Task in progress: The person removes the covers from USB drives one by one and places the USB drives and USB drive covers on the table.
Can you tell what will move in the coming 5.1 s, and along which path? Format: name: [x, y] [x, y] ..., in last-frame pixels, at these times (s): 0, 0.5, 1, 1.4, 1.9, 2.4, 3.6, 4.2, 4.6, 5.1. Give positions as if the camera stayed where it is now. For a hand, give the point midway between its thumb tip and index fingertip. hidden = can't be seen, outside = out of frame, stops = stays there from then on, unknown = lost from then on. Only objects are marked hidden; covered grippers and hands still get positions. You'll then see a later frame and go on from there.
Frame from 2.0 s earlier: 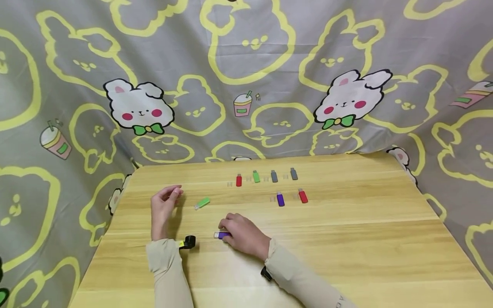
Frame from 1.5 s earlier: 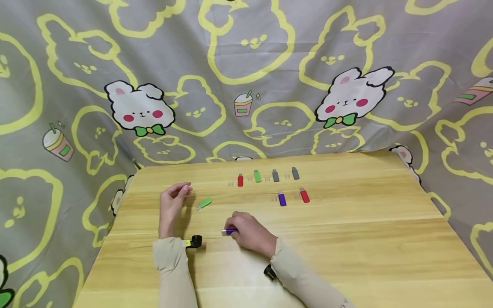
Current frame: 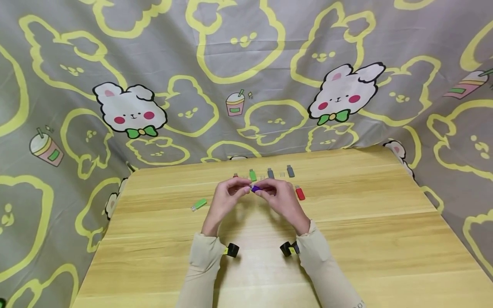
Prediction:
purple USB drive: [256, 189] [255, 189] [254, 191] [255, 192] [255, 193] [271, 189] [262, 193] [257, 198] stops
clear USB drive cover: [250, 186] [250, 187] [249, 188] [250, 189] [248, 190] [224, 183] [225, 183] [225, 184] [226, 185] [235, 189]
left hand: [250, 186] [250, 187] [249, 189] [250, 188] [249, 189] [227, 183] [225, 184] [224, 185] [226, 186] [236, 189]
right hand: [255, 190] [254, 191] [254, 192] [254, 193] [255, 194] [270, 190] [262, 190] [257, 196] [259, 195] [270, 188]

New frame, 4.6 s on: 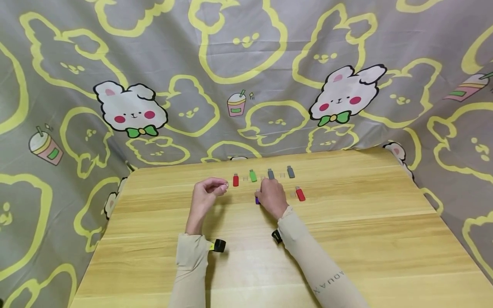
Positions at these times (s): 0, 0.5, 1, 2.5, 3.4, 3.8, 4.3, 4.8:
clear USB drive cover: [226, 186] [235, 189] [248, 196] [250, 199] stops
clear USB drive cover: [193, 208] [193, 208] [193, 208] [193, 208] [193, 208] [193, 208] [194, 211] [197, 195]
left hand: [226, 186] [236, 189] [246, 195] [226, 176] [167, 182] [163, 184] [162, 186] [171, 183]
right hand: [259, 196] [271, 189] [279, 180] [280, 183] [213, 200] [197, 205] [195, 211] [198, 200]

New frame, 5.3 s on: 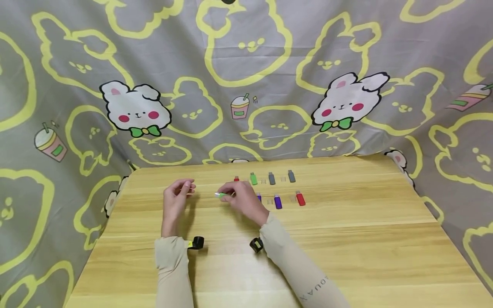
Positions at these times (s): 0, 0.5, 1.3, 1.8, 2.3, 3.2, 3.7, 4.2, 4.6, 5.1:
green USB drive: [223, 196] [242, 193] [244, 192] [244, 192] [245, 192] [257, 190] [251, 195] [241, 198] [238, 203] [239, 203]
clear USB drive cover: [217, 194] [237, 190] [239, 189] [240, 189] [240, 190] [218, 183] [214, 185] [214, 185] [216, 187] [218, 190]
left hand: [190, 182] [214, 184] [239, 189] [241, 190] [240, 190] [217, 182] [213, 183] [214, 184] [215, 187] [217, 191]
right hand: [218, 198] [239, 193] [243, 192] [244, 193] [244, 193] [257, 192] [250, 191] [239, 193] [236, 200] [240, 198]

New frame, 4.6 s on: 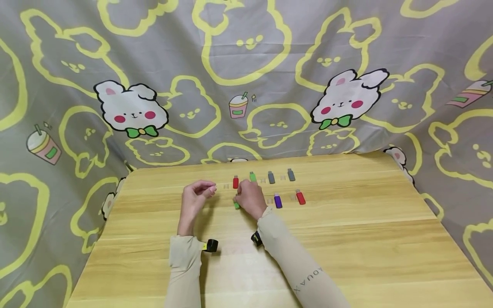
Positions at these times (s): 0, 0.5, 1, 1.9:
clear USB drive cover: [215, 187] [217, 190] [223, 199] hidden
left hand: [214, 187] [217, 191] [222, 199] unknown
right hand: [236, 200] [239, 198] [248, 193] unknown

